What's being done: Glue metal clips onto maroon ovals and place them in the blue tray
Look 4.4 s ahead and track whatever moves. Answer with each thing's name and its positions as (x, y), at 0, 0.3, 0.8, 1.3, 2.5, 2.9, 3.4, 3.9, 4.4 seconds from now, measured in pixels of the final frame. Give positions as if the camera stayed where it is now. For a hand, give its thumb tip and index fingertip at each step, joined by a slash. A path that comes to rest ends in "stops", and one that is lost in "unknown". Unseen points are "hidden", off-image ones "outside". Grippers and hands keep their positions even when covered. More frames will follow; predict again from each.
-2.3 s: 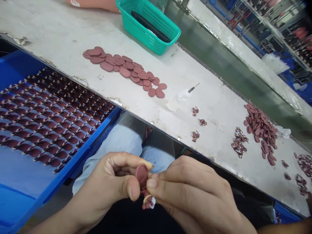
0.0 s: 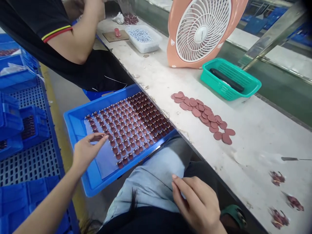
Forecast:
needle-tip glue bottle: (266, 161) (266, 161) (266, 161) (266, 161) (258, 171) (242, 152) (228, 134) (232, 142) (256, 145)
maroon oval: hidden hidden hidden hidden (197, 123) (197, 128) (202, 130) (212, 137) (202, 137)
left hand: (113, 138)/(109, 136) (100, 133)/(99, 136) (104, 133)/(100, 138) unknown
right hand: (176, 183)/(172, 179) (177, 181)/(175, 178) (182, 180)/(180, 178) (258, 178)/(301, 178) (238, 167)/(244, 160) (222, 149)/(225, 148) (209, 130)/(217, 128) (211, 137)/(221, 137) (228, 135)/(237, 135)

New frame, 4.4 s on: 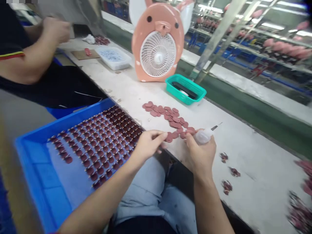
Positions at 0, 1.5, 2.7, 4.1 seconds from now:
needle-tip glue bottle: (202, 136) (209, 198) (216, 215) hidden
maroon oval: (168, 138) (157, 176) (166, 182) (165, 182)
left hand: (170, 134)/(171, 138) (156, 173)/(159, 169) (167, 184)/(169, 175) (166, 185)/(166, 175)
right hand: (185, 133)/(193, 132) (202, 195)/(204, 181) (221, 225)/(205, 194) unknown

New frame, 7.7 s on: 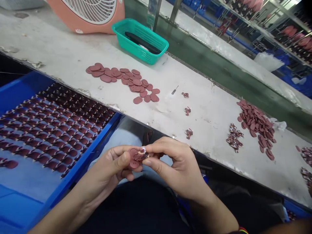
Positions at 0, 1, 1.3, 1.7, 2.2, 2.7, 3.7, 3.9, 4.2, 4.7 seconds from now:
maroon oval: (134, 158) (134, 156) (133, 157) (130, 166) (132, 160) (130, 159) (119, 149) (117, 151) (117, 152) (104, 129)
metal clip: (141, 154) (141, 158) (138, 162) (136, 186) (138, 176) (137, 170) (124, 150) (122, 152) (121, 153) (107, 138)
left hand: (135, 150)/(141, 155) (135, 147)/(140, 158) (134, 153)/(138, 157) (132, 174)/(137, 163) (134, 164)/(140, 160) (137, 157)/(140, 162) (121, 144)/(127, 149) (121, 145)/(126, 151) (122, 151)/(125, 152) (106, 141)/(108, 141)
right hand: (144, 161)/(139, 153) (144, 162)/(138, 157) (143, 165)/(136, 162) (143, 182)/(134, 175) (145, 178)/(137, 170) (142, 173)/(134, 166) (131, 154)/(125, 144) (128, 154)/(121, 148) (125, 155)/(121, 151) (117, 141)/(113, 138)

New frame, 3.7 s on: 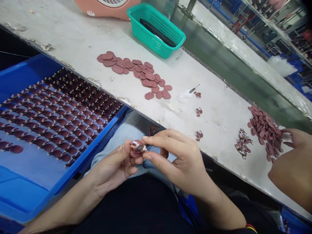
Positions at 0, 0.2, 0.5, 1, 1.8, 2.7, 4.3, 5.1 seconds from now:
needle-tip glue bottle: (184, 99) (184, 99) (184, 99) (184, 99) (184, 99) (184, 99) (190, 172) (180, 168)
maroon oval: (136, 148) (134, 150) (133, 150) (123, 125) outside hidden (18, 151) (18, 151)
metal clip: (139, 149) (137, 150) (135, 151) (118, 134) outside hidden (10, 148) (10, 148)
maroon oval: (149, 96) (149, 96) (149, 96) (149, 96) (149, 96) (149, 96) (124, 150) (127, 151)
left hand: (135, 141)/(140, 147) (136, 143)/(139, 149) (136, 149)/(137, 149) (119, 136)/(119, 136) (19, 147)/(14, 152) (83, 113)/(79, 101) (122, 150)/(128, 136) (127, 149)/(130, 138)
right hand: (147, 153)/(141, 142) (143, 154)/(137, 146) (139, 153)/(135, 149) (130, 138)/(127, 134) (120, 160)/(116, 161) (174, 114)/(193, 101) (157, 192)/(170, 148) (179, 179)/(171, 151)

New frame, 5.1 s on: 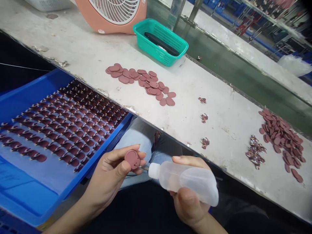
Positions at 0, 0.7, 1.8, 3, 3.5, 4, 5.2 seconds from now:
needle-tip glue bottle: (185, 181) (186, 180) (183, 176) (187, 109) stops
maroon oval: (132, 160) (130, 160) (130, 161) hidden hidden hidden (147, 167)
metal clip: (205, 143) (205, 143) (205, 143) (205, 143) (205, 143) (211, 155) (154, 166)
metal clip: (199, 58) (199, 58) (199, 58) (234, 85) (220, 100) stops
right hand: (184, 193)/(175, 161) (184, 192)/(177, 159) (173, 185)/(175, 157) (235, 76)/(239, 75) (229, 105)/(226, 102) (214, 160)/(213, 149) (157, 172)/(154, 168)

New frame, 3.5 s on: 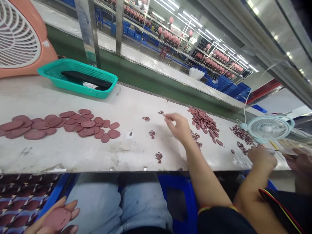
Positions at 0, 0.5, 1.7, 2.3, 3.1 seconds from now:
metal clip: (159, 157) (166, 171) outside outside outside
right hand: (164, 121)/(162, 118) (168, 176)/(162, 168) outside outside outside

